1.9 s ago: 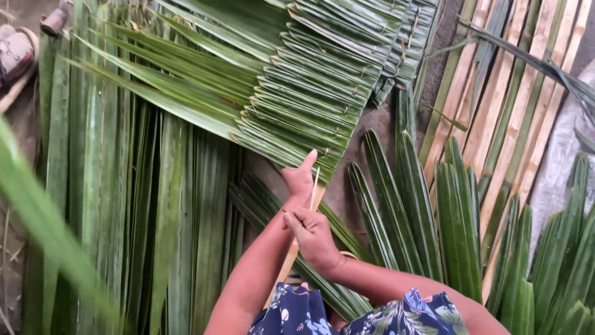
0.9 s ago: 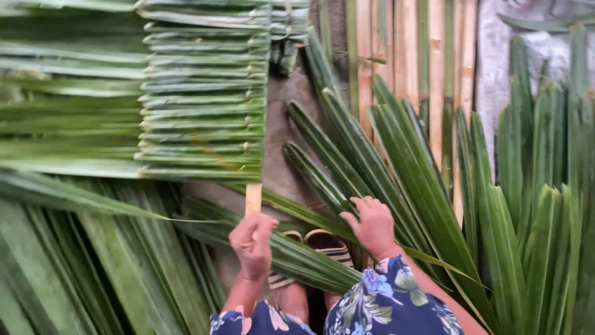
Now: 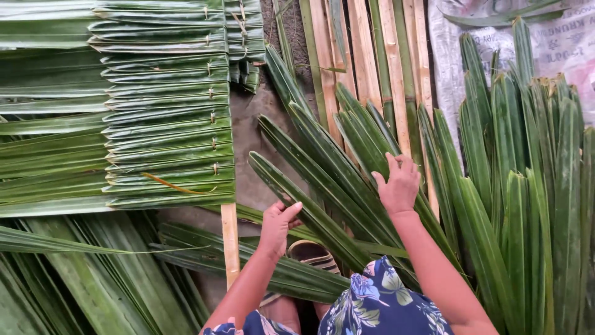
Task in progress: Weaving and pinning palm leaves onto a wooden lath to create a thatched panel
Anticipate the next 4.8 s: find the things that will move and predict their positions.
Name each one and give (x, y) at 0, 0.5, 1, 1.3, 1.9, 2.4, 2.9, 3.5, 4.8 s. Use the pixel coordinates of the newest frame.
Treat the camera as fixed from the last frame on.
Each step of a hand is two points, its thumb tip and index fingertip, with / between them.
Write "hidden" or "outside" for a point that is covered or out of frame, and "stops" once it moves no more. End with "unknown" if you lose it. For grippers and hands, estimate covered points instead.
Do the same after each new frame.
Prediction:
palm thatch panel on wooden lath: (167, 126) (167, 126) (167, 126) (167, 126) (167, 126) (167, 126) (167, 126) (167, 126) (174, 137)
long green palm leaf: (316, 219) (320, 211) (326, 211) (322, 213) (322, 214) (303, 208) (240, 226) (235, 214) (232, 217)
long green palm leaf: (383, 177) (363, 186) (325, 200) (315, 205) (316, 206) hidden hidden hidden hidden
left hand: (300, 205)/(298, 199) (308, 197)/(305, 197) (314, 201)/(308, 203) (314, 201)/(306, 203) (317, 200)/(308, 200) (286, 205)/(281, 212) (206, 223)/(201, 234) (207, 213)/(201, 222) (228, 208)/(220, 209)
right hand: (374, 176)/(388, 156) (363, 187)/(364, 186) (333, 201)/(334, 195) (326, 205)/(326, 201) (322, 209)/(323, 204) (329, 227)/(324, 212) (256, 234)/(257, 228) (255, 218)/(255, 212) (255, 216)/(252, 190)

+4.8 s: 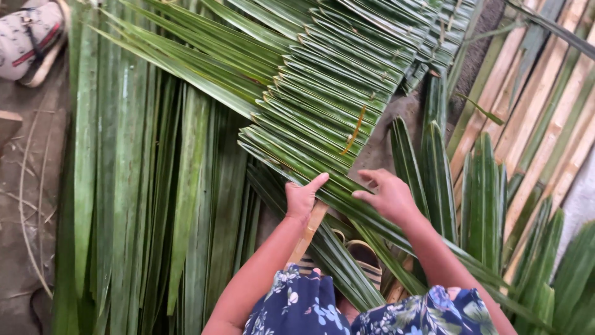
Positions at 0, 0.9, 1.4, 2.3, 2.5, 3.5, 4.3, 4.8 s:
palm thatch panel on wooden lath: (330, 93) (334, 94) (340, 88) (346, 89) (348, 84) (349, 87) (351, 87) (354, 83)
long green palm leaf: (330, 186) (310, 176) (312, 169) (302, 155) stops
left hand: (330, 177)/(319, 173) (329, 180)/(318, 178) (329, 181)/(337, 182) (350, 159)/(338, 164) (348, 161)/(338, 166) (340, 169)/(334, 175) (336, 168)/(325, 175) (348, 161)/(338, 176)
right hand: (352, 198)/(359, 175) (333, 182)/(334, 184) (340, 176)/(343, 173) (348, 162)/(351, 159) (353, 163)/(367, 161) (360, 156)/(359, 158) (351, 194)/(349, 193) (349, 194)/(346, 191)

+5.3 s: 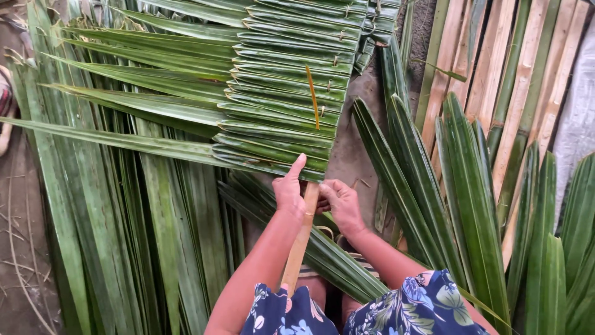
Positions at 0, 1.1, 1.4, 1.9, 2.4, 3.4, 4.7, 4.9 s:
right hand: (321, 186)/(318, 186) (315, 133)/(312, 144) (314, 134)/(312, 144) (324, 139)/(325, 145) (327, 173)/(325, 167) (321, 149)/(324, 150) (332, 154)/(327, 152) (330, 158)/(328, 154)

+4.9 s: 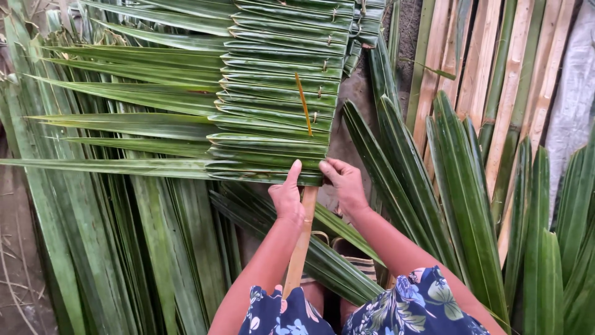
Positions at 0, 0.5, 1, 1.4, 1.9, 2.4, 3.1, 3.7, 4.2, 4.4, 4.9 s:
left hand: (302, 162)/(294, 164) (304, 161)/(298, 167) (303, 157)/(297, 166) (307, 155)/(297, 162) (306, 158)/(295, 162) (316, 156)/(300, 153) (312, 155)/(297, 153) (312, 159)/(297, 157) (314, 154)/(293, 149) (314, 156)/(293, 151) (314, 159)/(296, 156)
right hand: (321, 162)/(319, 158) (323, 156)/(321, 157) (313, 185)/(317, 173) (316, 183)/(321, 171) (322, 160)/(320, 158) (324, 156)/(321, 159) (326, 158)/(326, 156) (326, 163)/(324, 160) (328, 160)/(328, 158) (326, 159)/(325, 158) (326, 179)/(330, 163)

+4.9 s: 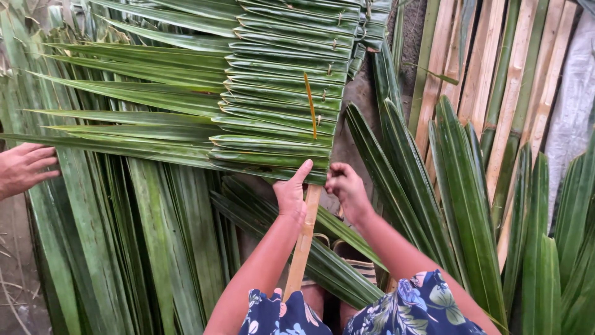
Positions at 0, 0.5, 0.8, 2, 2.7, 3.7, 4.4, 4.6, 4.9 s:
left hand: (315, 163)/(297, 159) (313, 165)/(293, 161) (314, 163)/(297, 161) (315, 160)/(301, 156) (315, 158)/(298, 153) (313, 157)/(298, 155) (308, 151)/(294, 153) (305, 158)/(295, 161) (302, 157)/(295, 162)
right hand: (327, 183)/(331, 167) (326, 184)/(328, 162) (324, 185)/(327, 165) (328, 163)/(329, 159) (327, 166)/(329, 163) (310, 155)/(313, 150) (310, 151)/(315, 152) (346, 126)/(358, 122) (312, 78)/(285, 77)

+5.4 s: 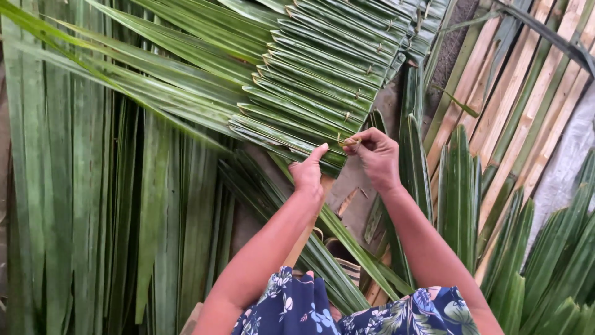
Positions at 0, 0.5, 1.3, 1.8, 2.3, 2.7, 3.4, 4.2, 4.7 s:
long green palm leaf: (277, 142) (278, 142) (274, 142) (270, 140) (268, 137) (266, 134) (268, 136) (271, 139) (270, 141)
thin orange binding strip: (346, 141) (336, 152) (328, 152) (325, 140) (321, 137) (318, 133) (322, 134) stops
left hand: (321, 150)/(307, 155) (329, 145)/(312, 148) (332, 145)/(319, 146) (323, 141)/(310, 145) (329, 132)/(309, 140) (321, 136)/(304, 136) (328, 135)/(310, 138) (323, 136)/(309, 137) (322, 143)/(317, 152)
right hand: (344, 140)/(350, 141) (333, 141)/(338, 142) (333, 144)/(335, 143) (347, 153)/(347, 146) (326, 153)/(325, 147) (328, 149)/(333, 152) (326, 151)/(333, 154) (320, 162)/(326, 148) (325, 149)/(315, 152)

